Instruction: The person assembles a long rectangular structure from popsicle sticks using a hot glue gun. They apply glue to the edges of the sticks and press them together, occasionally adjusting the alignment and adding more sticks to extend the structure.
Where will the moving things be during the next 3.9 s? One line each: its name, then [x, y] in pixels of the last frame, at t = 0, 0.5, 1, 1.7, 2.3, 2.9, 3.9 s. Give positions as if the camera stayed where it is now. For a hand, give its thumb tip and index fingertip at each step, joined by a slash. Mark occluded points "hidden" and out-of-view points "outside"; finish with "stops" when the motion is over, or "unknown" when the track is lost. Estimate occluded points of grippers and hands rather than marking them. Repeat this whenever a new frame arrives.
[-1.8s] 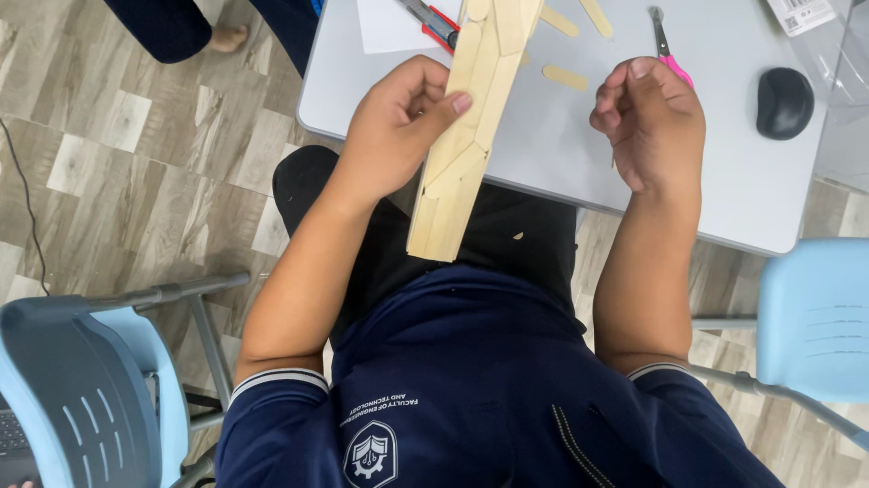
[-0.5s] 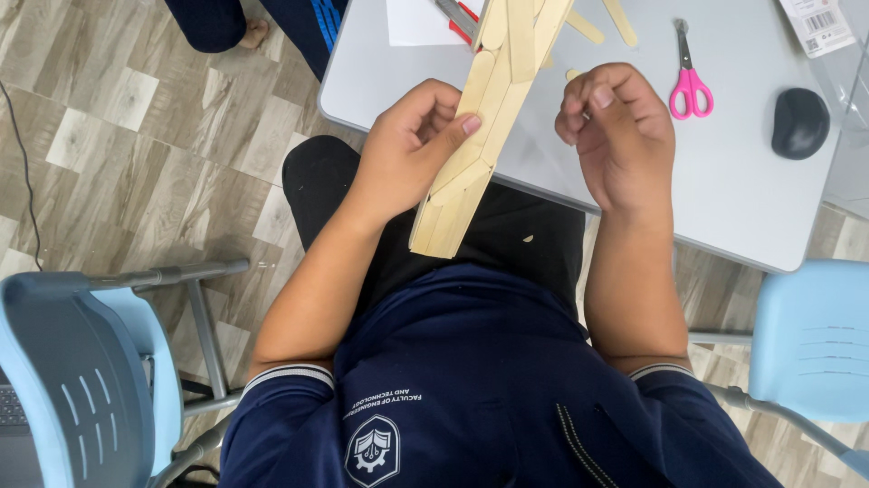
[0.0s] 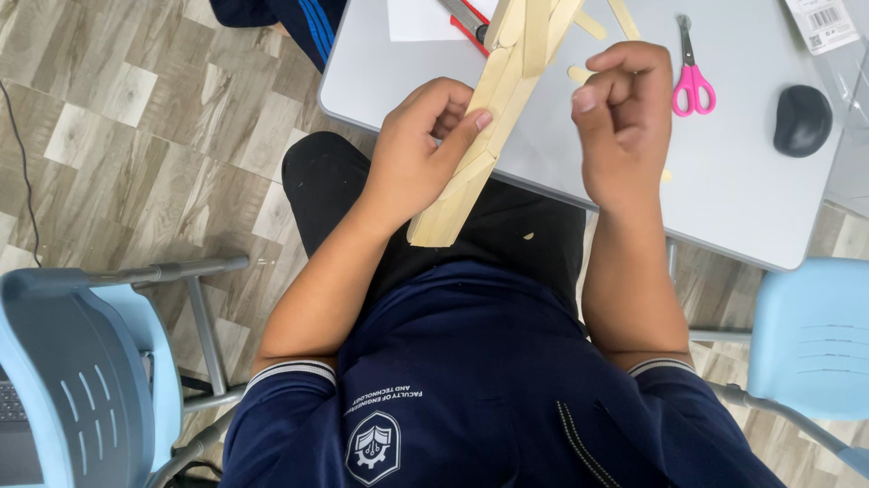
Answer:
left hand: [487, 116]/[480, 114] [486, 112]/[475, 106] [502, 123]/[491, 119] [505, 123]/[491, 120] [498, 118]/[485, 106] [479, 97]/[485, 103] [504, 109]/[509, 104]
right hand: [575, 84]/[600, 66] [543, 106]/[539, 107] [546, 71]/[543, 82] [585, 93]/[572, 101] [499, 172]/[509, 191] [511, 125]/[505, 114] [539, 114]/[532, 110]

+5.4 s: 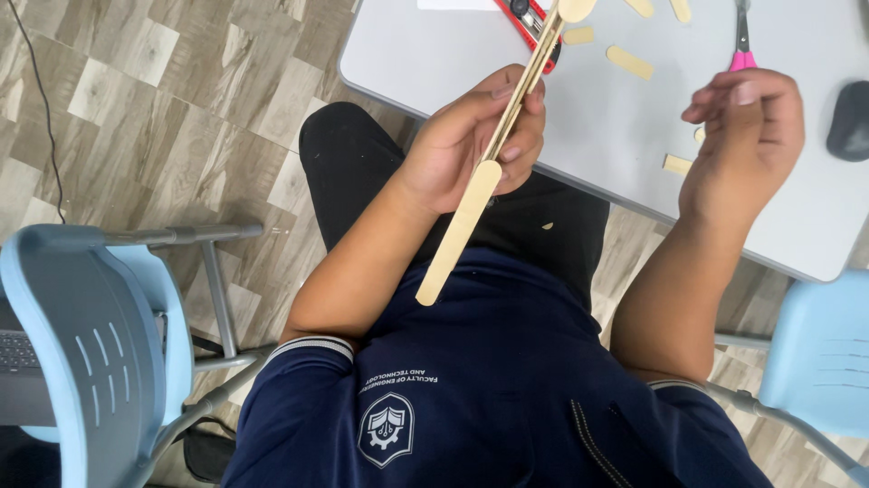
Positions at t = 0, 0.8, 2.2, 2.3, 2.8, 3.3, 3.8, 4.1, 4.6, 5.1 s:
popsicle stick structure: [512, 115] [496, 120] [555, 105] [555, 105] [565, 108] [527, 130] [557, 115] [562, 103] [540, 106] [546, 115]
left hand: [501, 86]/[524, 112] [476, 128]/[502, 115] [540, 116]/[551, 91] [542, 117]/[553, 94] [540, 122]/[559, 97] [513, 127]/[525, 150] [518, 123]/[552, 120] [527, 133]/[528, 114] [508, 97]/[518, 80] [515, 114]/[523, 80]
right hand: [745, 85]/[723, 95] [668, 94]/[653, 105] [571, 124]/[570, 109] [572, 125]/[572, 110] [582, 127]/[584, 118] [574, 111]/[566, 88] [571, 117]/[559, 98] [555, 134]/[557, 105] [538, 156]/[543, 129] [551, 140]/[556, 116]

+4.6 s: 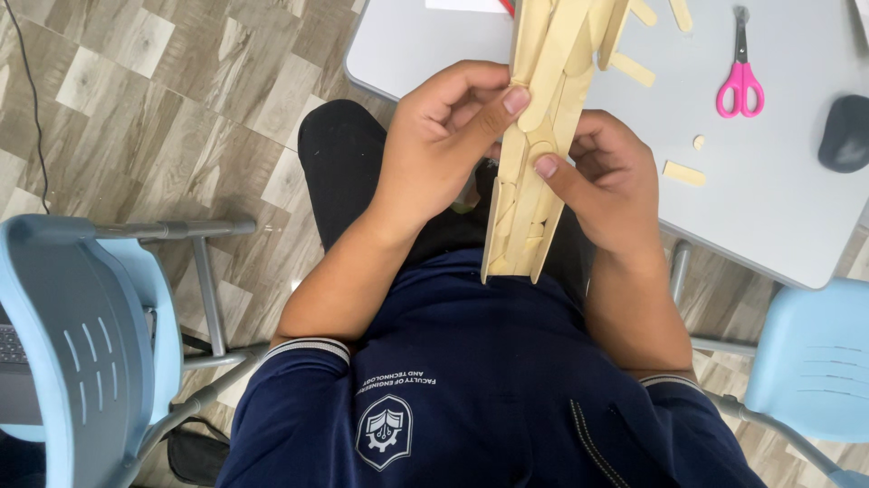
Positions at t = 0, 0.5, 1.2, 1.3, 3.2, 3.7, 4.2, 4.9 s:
popsicle stick structure: [547, 111] [552, 120] [561, 123] [562, 119] [345, 72] outside outside outside
left hand: [518, 101]/[527, 84] [522, 118]/[531, 85] [531, 138]/[540, 100] [530, 137]/[536, 105] [363, 89]/[366, 77] outside outside outside
right hand: [542, 160]/[548, 134] [556, 145]/[561, 122] [568, 133]/[581, 93] [575, 126]/[592, 74] unknown

